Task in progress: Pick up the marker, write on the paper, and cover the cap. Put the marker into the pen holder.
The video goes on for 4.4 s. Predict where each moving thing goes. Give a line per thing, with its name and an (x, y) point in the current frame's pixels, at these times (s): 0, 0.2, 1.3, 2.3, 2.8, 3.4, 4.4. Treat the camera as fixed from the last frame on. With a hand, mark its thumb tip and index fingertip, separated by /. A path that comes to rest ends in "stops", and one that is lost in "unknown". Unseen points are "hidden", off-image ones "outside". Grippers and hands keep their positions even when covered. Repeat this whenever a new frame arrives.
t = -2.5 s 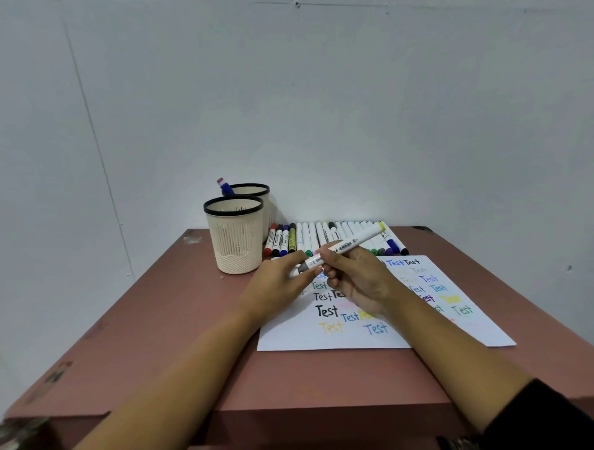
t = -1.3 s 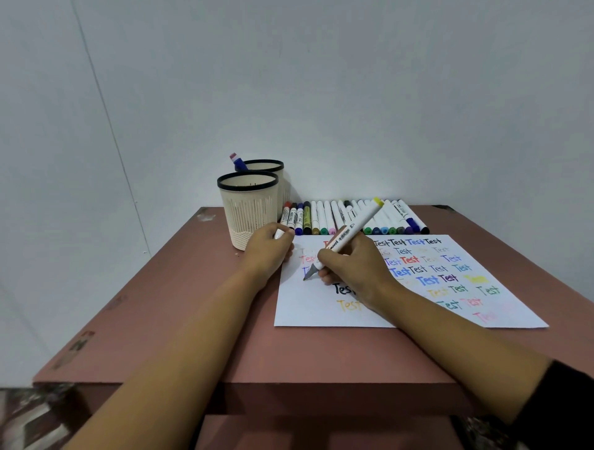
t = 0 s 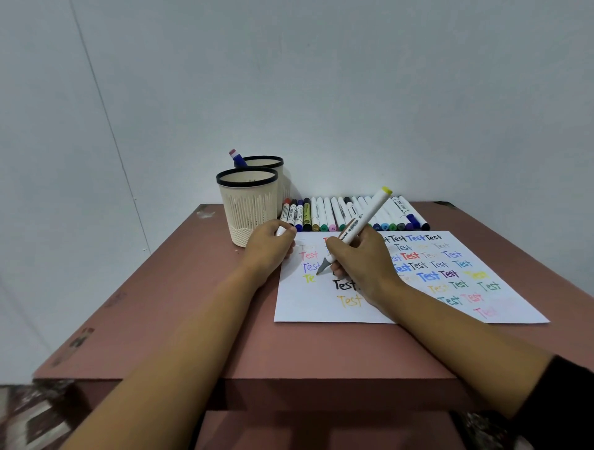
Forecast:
white marker with yellow end: (355, 228) (356, 229) (364, 226) (389, 212) (375, 213) (373, 215) (262, 131)
white cap of yellow marker: (280, 231) (281, 231) (281, 230) (313, 234) (323, 232) (326, 230) (245, 100)
left hand: (290, 225)/(295, 229) (291, 226)/(295, 229) (292, 224)/(296, 229) (318, 232)/(320, 216) (324, 228)/(329, 237) (326, 227)/(329, 235) (249, 104)/(246, 89)
right hand: (328, 240)/(337, 239) (329, 242)/(339, 244) (337, 235)/(345, 238) (357, 212)/(360, 215) (339, 215)/(344, 218) (339, 217)/(339, 223) (343, 249)/(342, 244)

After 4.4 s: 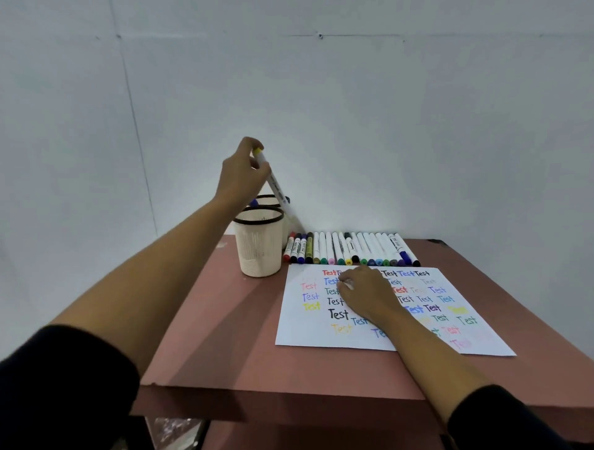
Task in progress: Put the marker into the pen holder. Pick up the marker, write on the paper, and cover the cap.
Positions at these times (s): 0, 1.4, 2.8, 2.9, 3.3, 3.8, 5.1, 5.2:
white marker with yellow end: (271, 179) (260, 197) stops
white marker with black end: (407, 250) (407, 250) (411, 246) (417, 243) (376, 229) (344, 254) stops
white cap of black marker: hidden hidden hidden hidden (343, 236) (313, 267) (315, 272) (315, 273)
left hand: (262, 158)/(260, 146) (318, 240)/(320, 238) (314, 271)/(319, 271) (315, 270)/(319, 269) (318, 262)/(314, 240) (323, 265)/(320, 263) (334, 269)/(307, 281) (335, 268)/(306, 281)
right hand: (338, 281)/(339, 275) (342, 274)/(338, 276) (422, 254)/(422, 260) (428, 248)/(429, 249) (403, 220)/(402, 217) (368, 239)/(368, 245) (335, 253)/(333, 261) (335, 252)/(334, 262)

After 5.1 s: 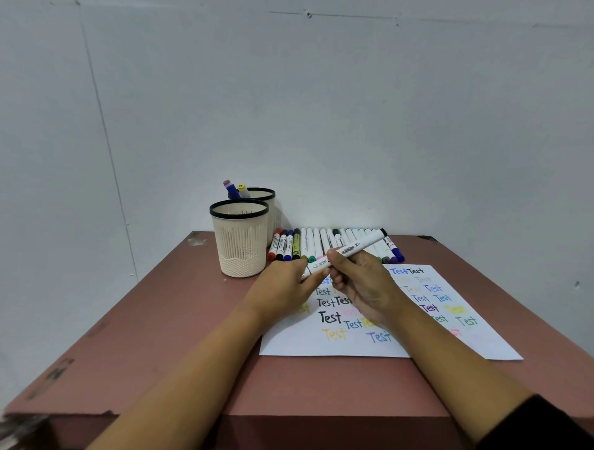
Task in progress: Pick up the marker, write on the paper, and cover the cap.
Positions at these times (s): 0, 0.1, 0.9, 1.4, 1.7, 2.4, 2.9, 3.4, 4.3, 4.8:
white marker with black end: (343, 252) (343, 251) (374, 243) (345, 261) (333, 270) (331, 274) (336, 271) (339, 269) (341, 268) (361, 264)
white cap of black marker: (304, 273) (304, 273) (275, 259) (273, 259) (274, 260) (275, 260) (275, 261) (275, 261) (275, 261) (281, 256)
left hand: (325, 269)/(296, 282) (326, 267)/(295, 283) (285, 253)/(285, 266) (284, 255)/(284, 267) (284, 255)/(284, 267) (284, 256)/(285, 267) (284, 257)/(285, 267) (285, 256)/(285, 268) (286, 257)/(286, 268) (288, 252)/(284, 258)
right hand: (326, 252)/(324, 260) (326, 250)/(325, 261) (340, 245)/(347, 244) (312, 281)/(315, 285) (303, 291)/(308, 297) (300, 292)/(310, 301) (302, 288)/(313, 297) (304, 284)/(322, 294) (310, 283)/(322, 292) (325, 271)/(329, 276)

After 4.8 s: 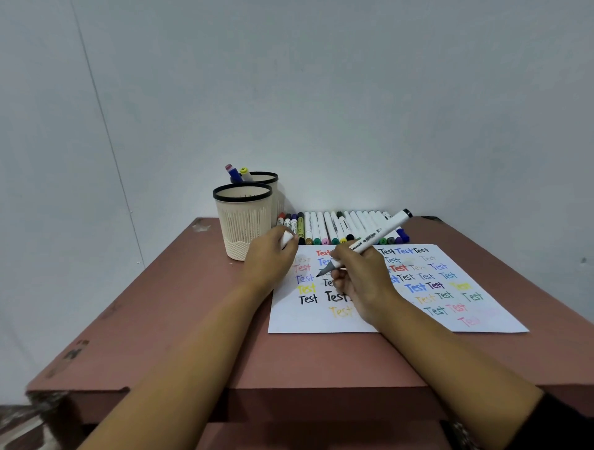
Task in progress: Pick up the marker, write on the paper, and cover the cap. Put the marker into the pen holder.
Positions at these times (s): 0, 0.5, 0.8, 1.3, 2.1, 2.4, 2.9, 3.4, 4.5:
white marker with black end: (367, 242) (378, 234) (377, 234) (363, 234) (356, 234) (335, 224) (286, 166) (245, 143) (257, 171)
white cap of black marker: (286, 238) (298, 244) (307, 247) (311, 243) (311, 240) (296, 220) (263, 136) (228, 110) hidden
left hand: (293, 233)/(289, 240) (305, 242)/(301, 238) (314, 246)/(315, 241) (320, 241)/(323, 243) (319, 239)/(323, 240) (306, 221)/(310, 220) (270, 142)/(265, 128) (232, 122)/(229, 111) (315, 226)/(320, 225)
right hand: (331, 251)/(335, 256) (343, 236)/(342, 238) (342, 233)/(342, 235) (331, 233)/(332, 240) (330, 232)/(326, 238) (372, 210)/(364, 221) (330, 258)/(331, 249) (328, 265)/(329, 256) (342, 249)/(337, 259)

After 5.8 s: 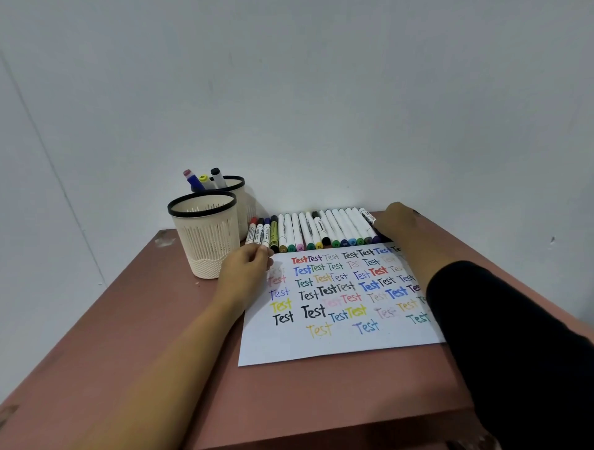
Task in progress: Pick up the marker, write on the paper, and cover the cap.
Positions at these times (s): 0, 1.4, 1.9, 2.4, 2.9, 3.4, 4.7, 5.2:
white marker with blue end: (373, 223) (326, 233) (320, 241) (348, 232) (310, 257) (299, 277) (309, 271) (310, 271)
blue marker cap: hidden (283, 258) (282, 266) (263, 258) (244, 258) (247, 260) stops
left hand: (259, 244)/(272, 252) (285, 259)/(289, 243) (296, 260)/(292, 261) (280, 254)/(277, 247) (253, 254)/(258, 258) (255, 256)/(261, 258) stops
right hand: (385, 225)/(388, 226) (298, 240)/(299, 241) (297, 238)/(300, 253) (330, 220)/(328, 230) (282, 279)/(293, 277) (276, 301)/(284, 303) (288, 286)/(302, 299) (286, 283)/(300, 297)

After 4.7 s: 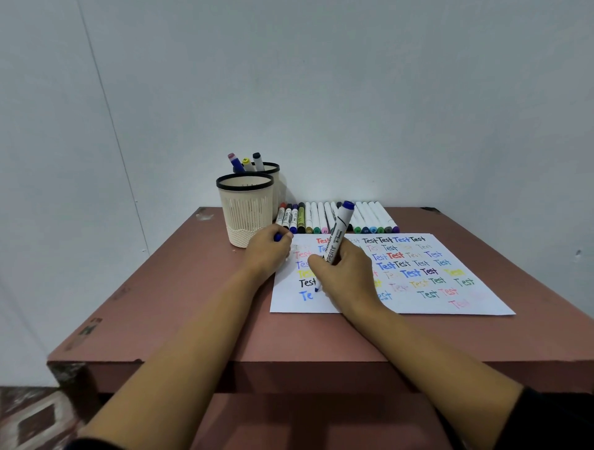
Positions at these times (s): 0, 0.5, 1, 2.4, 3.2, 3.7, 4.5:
white marker with blue end: (335, 240) (336, 241) (342, 240) (356, 216) (350, 218) (319, 218) (252, 125)
blue marker cap: (278, 237) (279, 236) (279, 236) (306, 240) (313, 232) (283, 203) (236, 87)
left hand: (288, 231)/(292, 235) (288, 231)/(292, 235) (288, 232)/(292, 234) (314, 244)/(308, 233) (318, 227)/(322, 242) (297, 208)/(298, 206) (241, 95)/(234, 78)
right hand: (315, 254)/(327, 263) (314, 252)/(326, 262) (320, 251)/(333, 261) (335, 218)/(333, 220) (328, 218)/(329, 225) (362, 212)/(355, 216) (328, 249)/(329, 250)

